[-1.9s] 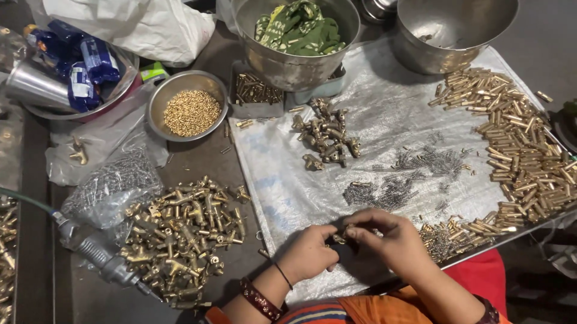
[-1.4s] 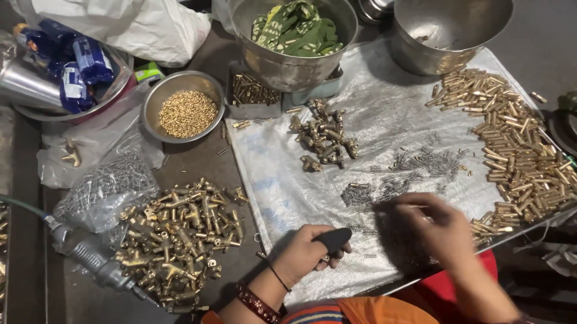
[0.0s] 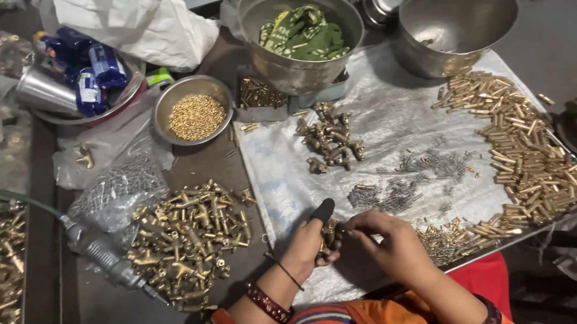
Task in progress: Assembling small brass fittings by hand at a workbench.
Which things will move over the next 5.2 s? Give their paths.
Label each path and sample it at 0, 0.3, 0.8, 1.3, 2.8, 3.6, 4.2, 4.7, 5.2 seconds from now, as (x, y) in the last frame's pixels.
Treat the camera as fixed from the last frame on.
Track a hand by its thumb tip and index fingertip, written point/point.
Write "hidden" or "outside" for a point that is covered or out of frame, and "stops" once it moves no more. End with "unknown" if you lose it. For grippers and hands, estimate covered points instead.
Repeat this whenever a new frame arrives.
brass T-shaped fitting: (328, 238) (327, 242) (328, 251) (324, 255) (335, 263) hidden hidden hidden hidden
brass T-shaped fitting: (357, 150) (357, 150) (357, 150) (357, 154) (348, 235) (342, 246) (359, 255) (357, 243) (352, 249)
left hand: (325, 209)/(337, 235) (326, 214)/(336, 229) (330, 223)/(338, 233) (334, 227)/(344, 241) (353, 247)/(358, 237) (344, 261)/(356, 248) (370, 268)/(373, 257) (358, 260)/(374, 244) (352, 263)/(369, 250)
right hand: (355, 235)/(352, 226) (343, 238)/(343, 229) (342, 245)/(342, 234) (358, 158)/(361, 146) (384, 214)/(381, 201) (361, 244)/(365, 236) (377, 255)/(380, 248) (469, 228)/(464, 208) (466, 214)/(468, 204)

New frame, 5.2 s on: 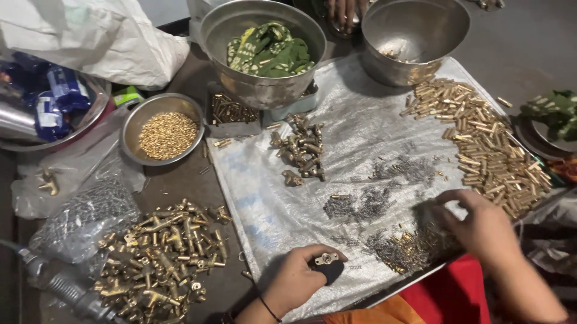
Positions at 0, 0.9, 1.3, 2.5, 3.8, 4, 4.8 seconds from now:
brass T-shaped fitting: hidden (315, 287) (315, 287) (310, 284) (303, 269) (310, 266) (315, 287)
brass T-shaped fitting: (326, 259) (326, 255) (327, 254) hidden (313, 252) (318, 243) (323, 270)
left hand: (328, 272)/(344, 258) (324, 273)/(334, 260) (324, 273)/(338, 259) (324, 269)/(333, 266) (314, 230)/(326, 249) (318, 215)/(330, 240) (323, 250)/(335, 259)
right hand: (435, 214)/(436, 204) (342, 249)/(332, 242) (346, 237)/(338, 225) (337, 258)/(333, 235) (433, 213)/(437, 205) (406, 229)/(398, 212) (342, 273)/(340, 262)

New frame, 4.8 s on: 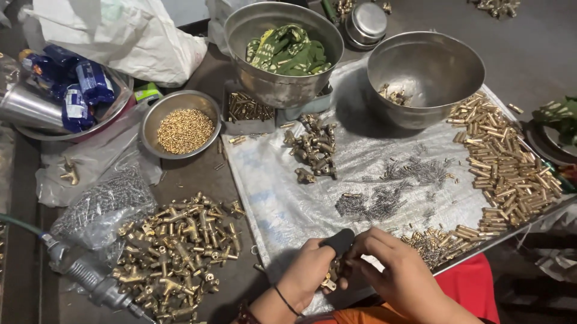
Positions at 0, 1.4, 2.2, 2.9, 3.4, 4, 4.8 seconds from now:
large steel mixing bowl: (425, 79) (413, 78) (427, 70) (478, 18) stops
brass T-shaped fitting: (328, 283) (299, 274) (302, 272) (301, 272) hidden hidden hidden
brass T-shaped fitting: (336, 266) (303, 261) (307, 259) (305, 260) hidden hidden hidden
brass T-shaped fitting: hidden hidden (379, 164) (378, 163) (439, 199) (328, 252) (329, 242)
left hand: (337, 247)/(349, 256) (313, 234)/(317, 253) (315, 235)/(319, 252) (314, 240)/(321, 248) (207, 237)/(197, 217) (349, 266)/(341, 244) (334, 259)/(330, 226)
right hand: (358, 268)/(356, 257) (432, 124)/(415, 135) (439, 129)/(445, 115) (379, 165)/(379, 155) (447, 198)/(447, 185) (448, 215)/(446, 205) (420, 214)/(421, 198)

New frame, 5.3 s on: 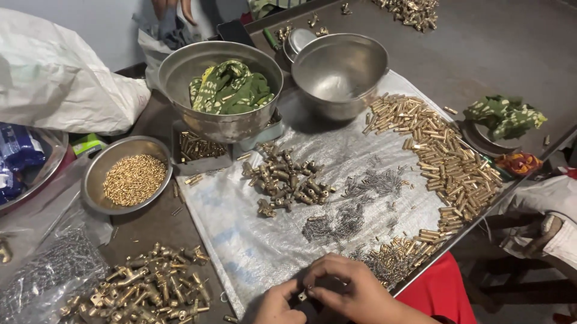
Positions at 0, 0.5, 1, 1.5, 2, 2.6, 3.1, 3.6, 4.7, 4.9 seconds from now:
brass T-shaped fitting: (302, 295) (303, 289) (299, 282) (298, 287) (294, 279) (301, 286) (303, 302) (301, 293) (340, 255) (320, 260)
small brass cylindrical pin: hidden hidden hidden hidden (338, 260) (305, 278) hidden hidden hidden hidden
clump of tiny steel springs: (388, 266) (388, 266) (388, 266) (388, 266) (388, 266) (388, 266) (388, 266) (388, 266) (364, 230) (346, 221)
left hand: (303, 311)/(317, 285) (298, 309)/(313, 289) (312, 295)/(315, 286) (304, 302)/(315, 288) (303, 294)/(311, 280) (298, 308)/(305, 290) (301, 291)/(307, 306) (300, 280)/(309, 301) (345, 249)/(352, 259) (322, 247)/(337, 255)
right hand: (314, 294)/(312, 284) (324, 287)/(321, 272) (350, 253)/(349, 239) (433, 180)/(437, 172) (338, 261)/(335, 255) (312, 274)/(307, 270) (322, 288)/(319, 276) (405, 240)/(410, 232) (383, 260)/(376, 238) (412, 239)/(412, 223)

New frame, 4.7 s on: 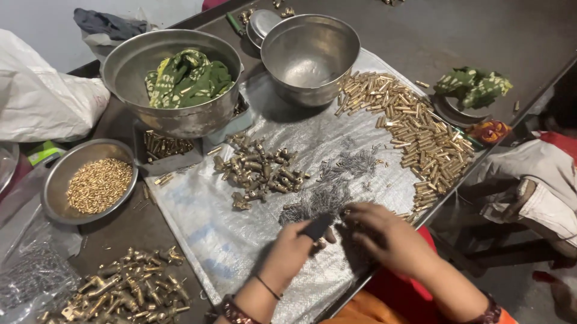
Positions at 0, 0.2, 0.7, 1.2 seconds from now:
brass T-shaped fitting: (320, 241) (299, 249) (289, 274) (283, 273)
clump of tiny steel springs: (341, 214) (324, 207) stops
left hand: (324, 235)/(332, 244) (299, 236)/(314, 243) (286, 255)/(299, 277) (274, 256)/(291, 270)
right hand: (360, 242)/(352, 221) (388, 218)/(387, 202) (362, 217)/(364, 208) (311, 254)/(308, 242)

